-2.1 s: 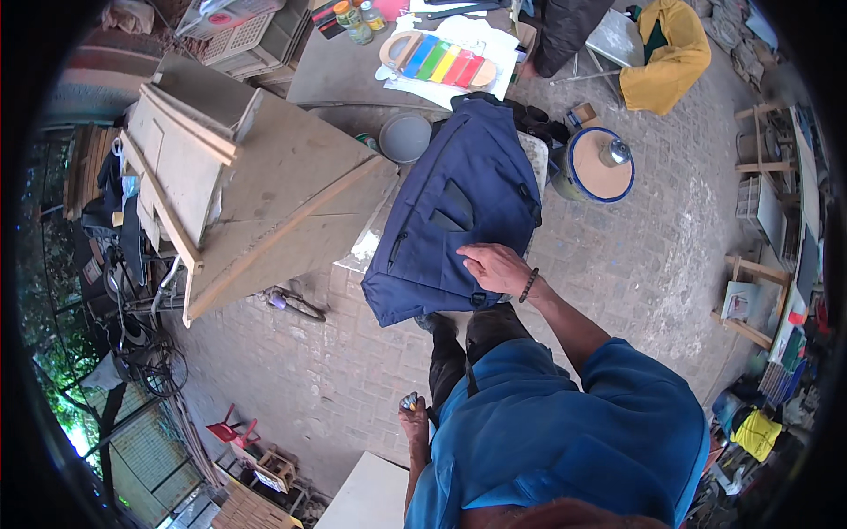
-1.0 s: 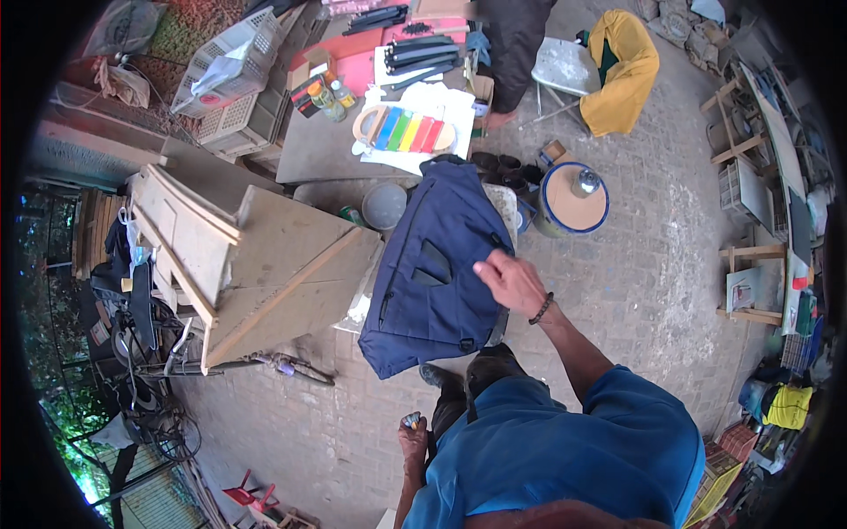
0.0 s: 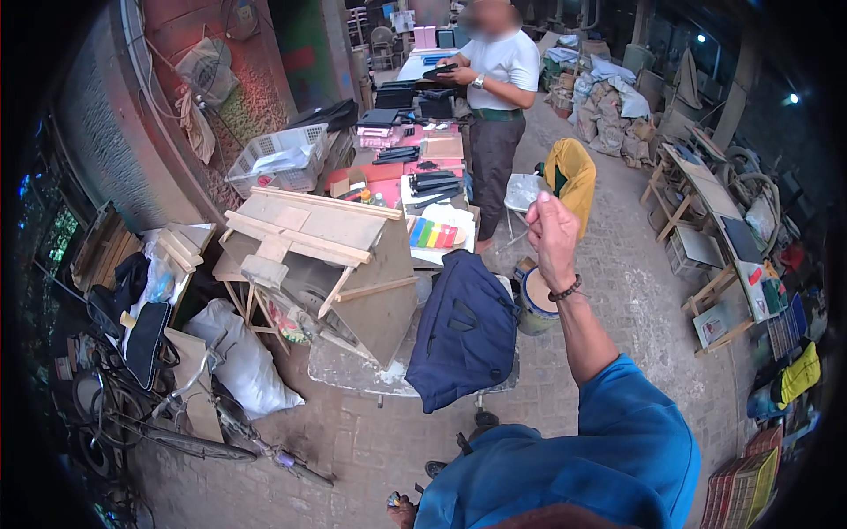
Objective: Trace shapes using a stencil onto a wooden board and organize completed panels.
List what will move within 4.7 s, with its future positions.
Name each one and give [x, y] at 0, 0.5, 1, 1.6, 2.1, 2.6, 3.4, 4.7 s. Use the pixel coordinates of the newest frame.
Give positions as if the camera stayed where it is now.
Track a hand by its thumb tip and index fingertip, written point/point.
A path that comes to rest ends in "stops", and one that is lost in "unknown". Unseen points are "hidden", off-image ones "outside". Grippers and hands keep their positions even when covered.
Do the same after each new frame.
small purple patterned cloth: [396, 500] [392, 499] [395, 516] outside outside outside outside [129, 502]
left hand: [399, 490]/[407, 498] [403, 497]/[395, 494] [399, 509]/[395, 506] [437, 526]/outside outside outside outside [123, 495]/[129, 497]
right hand: [536, 199]/[525, 226] [542, 209]/[531, 240] [490, 256]/[506, 273] [436, 467]/[441, 461] [378, 467]/[378, 457] outside [212, 521]/[217, 519] [122, 494]/[128, 495]

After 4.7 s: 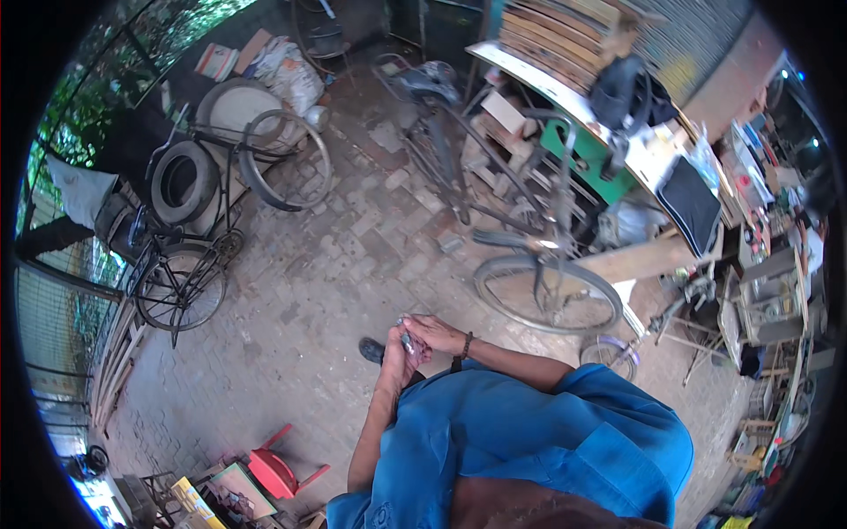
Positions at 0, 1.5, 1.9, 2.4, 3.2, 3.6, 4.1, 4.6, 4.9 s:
small purple patterned cloth: [409, 343] [307, 93] [314, 77] hidden hidden hidden hidden [446, 22] [381, 6]
left hand: [399, 323]/[422, 331] [305, 89]/[305, 102] [318, 74]/[324, 74] [341, 59]/[341, 65] [350, 9]/[345, 20] outside outside [386, 10]/[387, 12] [370, 3]/[369, 9]
right hand: [405, 322]/[399, 321] [311, 85]/[315, 91] [319, 77]/[322, 68] [340, 60]/[339, 48] [347, 21]/[350, 22] outside outside [437, 22]/[442, 26] [380, 6]/[383, 7]

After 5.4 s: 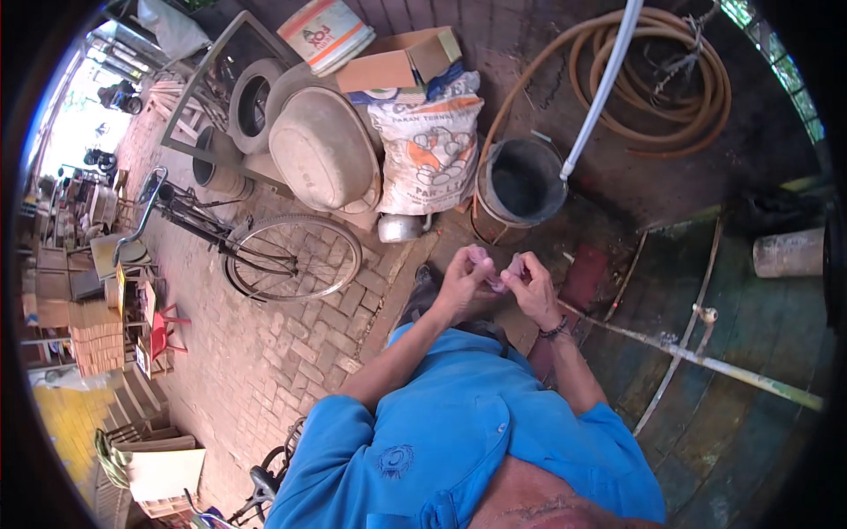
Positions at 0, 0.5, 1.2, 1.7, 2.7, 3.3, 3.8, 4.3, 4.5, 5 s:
small purple patterned cloth: [499, 274] [420, 223] [371, 234] [382, 212] [371, 165] [333, 233] [399, 238] [622, 310] [642, 327] [703, 330]
left hand: [489, 259]/[484, 256] [411, 227]/[413, 229] [367, 236]/[365, 228] [381, 216]/[377, 211] [367, 162]/[369, 174] [313, 218]/[319, 223] [379, 221]/[385, 237] [512, 237]/[506, 246] [522, 249]/[516, 256] [521, 250]/[515, 257]
right hand: [506, 273]/[513, 268] [438, 197]/[450, 200] [425, 73]/[433, 58] [423, 86]/[422, 75] [382, 167]/[384, 166] [338, 238]/[349, 240] [397, 236]/[395, 235] [622, 310]/[622, 304] [641, 328]/[643, 326] [702, 311]/[707, 334]

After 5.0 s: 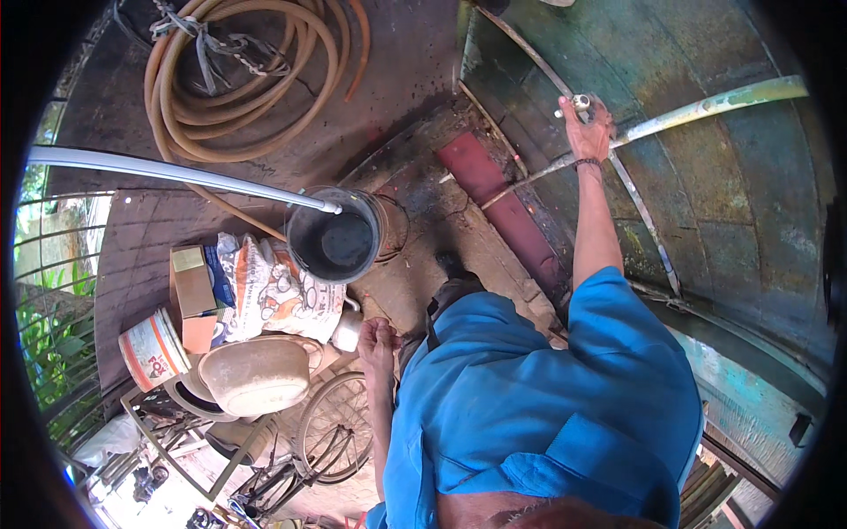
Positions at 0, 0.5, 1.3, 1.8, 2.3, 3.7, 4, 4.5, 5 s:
small purple patterned cloth: [592, 111] [565, 115] [535, 121] [534, 119] [533, 138] [547, 121] [531, 133] [542, 143] [596, 101]
left hand: [380, 318]/[386, 321] [386, 310]/[391, 314] [395, 322]/[401, 325] [394, 320]/[400, 321] [397, 314]/[401, 316] [396, 307]/[402, 308] [396, 306]/[402, 308] [391, 303]/[397, 305] [387, 294]/[394, 296]
right hand: [568, 102]/[599, 106] [575, 108]/[589, 94] [542, 112]/[533, 104] [538, 109]/[528, 102] [544, 117]/[544, 126] [549, 110]/[541, 111] [536, 116]/[532, 118] [550, 124]/[545, 133] [585, 103]/[596, 87]

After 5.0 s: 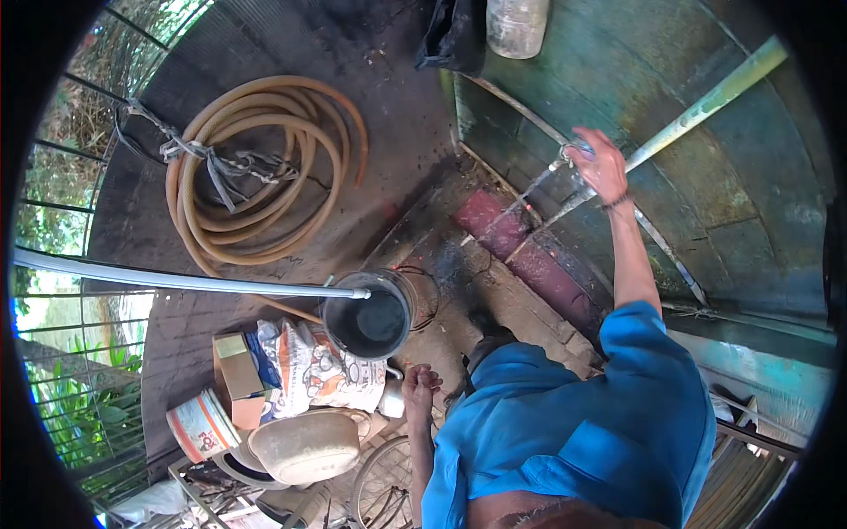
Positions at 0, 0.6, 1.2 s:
left hand: [422, 366]/[429, 367] [419, 360]/[427, 360] [403, 405]/[412, 401]
right hand: [571, 152]/[578, 132] [568, 160]/[575, 151] [475, 260]/[479, 256]

